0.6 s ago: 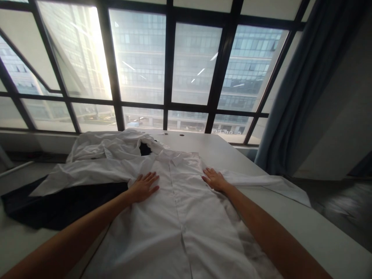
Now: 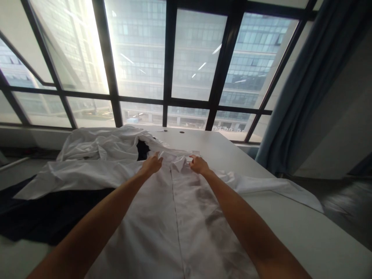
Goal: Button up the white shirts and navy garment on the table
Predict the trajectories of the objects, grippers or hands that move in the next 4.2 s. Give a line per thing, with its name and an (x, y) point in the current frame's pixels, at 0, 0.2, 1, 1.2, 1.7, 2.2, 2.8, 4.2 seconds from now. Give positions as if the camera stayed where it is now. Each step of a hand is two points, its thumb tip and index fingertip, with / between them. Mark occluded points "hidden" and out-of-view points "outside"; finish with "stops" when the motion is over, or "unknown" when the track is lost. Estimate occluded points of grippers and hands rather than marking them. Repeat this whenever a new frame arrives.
white button-up shirt: (176, 208) (175, 203) (177, 209) (177, 210) (176, 212) (177, 213) (176, 209) (175, 199)
left hand: (162, 159)/(161, 160) (165, 151)/(165, 156) (170, 162)/(166, 159) (166, 159)/(166, 160) (165, 158)/(164, 156) (164, 156)/(163, 152) (163, 157)/(164, 152) (165, 159)/(164, 157)
right hand: (191, 164)/(190, 158) (184, 159)/(182, 158) (191, 159)/(192, 163) (186, 163)/(191, 165) (190, 161)/(191, 163) (192, 161)/(191, 163) (191, 167)/(186, 161) (187, 158)/(186, 158)

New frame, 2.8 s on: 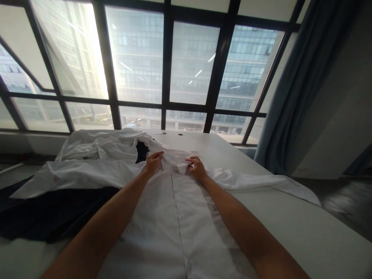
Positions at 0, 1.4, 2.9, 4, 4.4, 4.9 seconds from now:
white button-up shirt: (177, 209) (175, 199) (177, 204) (177, 198) (177, 201) (178, 202)
left hand: (163, 157)/(164, 152) (164, 159)/(163, 157) (169, 166)/(171, 168) (175, 163)/(173, 164) (175, 163)/(174, 167) (175, 164)/(174, 167)
right hand: (191, 166)/(185, 161) (186, 158)/(186, 158) (172, 164)/(175, 166) (177, 163)/(177, 167) stops

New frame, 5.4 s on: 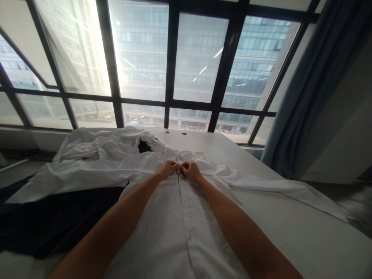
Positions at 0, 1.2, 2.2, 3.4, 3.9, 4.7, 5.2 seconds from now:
white button-up shirt: (181, 209) (181, 208) (184, 235) (185, 237) stops
left hand: (180, 165)/(178, 170) (175, 167)/(178, 163) (182, 203)/(182, 203) (186, 196)/(184, 202) (186, 197)/(185, 198) (183, 194)/(183, 199) (184, 196)/(184, 202)
right hand: (180, 167)/(180, 169) (180, 166)/(180, 162) (188, 202)/(187, 205) (188, 201)/(185, 202) (187, 201)/(183, 198) (185, 203)/(179, 196) (183, 203)/(182, 199)

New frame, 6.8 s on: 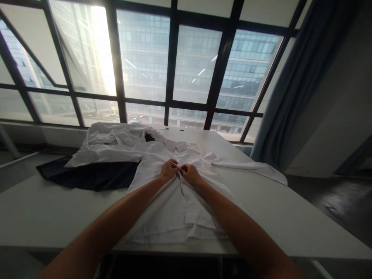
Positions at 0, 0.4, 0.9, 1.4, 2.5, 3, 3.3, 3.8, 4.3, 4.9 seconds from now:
left hand: (177, 168)/(178, 165) (178, 168)/(177, 167) (179, 168)/(178, 167) (178, 169)/(178, 169) (165, 159)/(161, 164) unknown
right hand: (180, 170)/(179, 170) (182, 170)/(179, 171) (182, 168)/(181, 168) (183, 169)/(181, 171) (185, 169)/(189, 163) (190, 169)/(192, 169) (190, 170)/(192, 168) (191, 169)/(192, 168) (185, 175)/(184, 176) (202, 177)/(198, 173)

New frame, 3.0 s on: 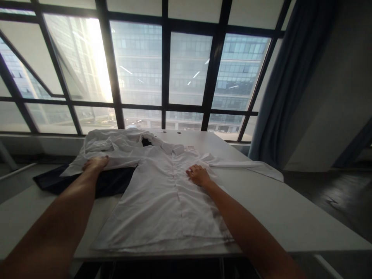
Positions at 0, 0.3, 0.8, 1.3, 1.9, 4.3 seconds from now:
right hand: (187, 171)/(189, 170) (187, 172)/(189, 170) (188, 171)/(189, 170) (182, 177)/(181, 178) (198, 178)/(195, 175) (195, 186)/(197, 183)

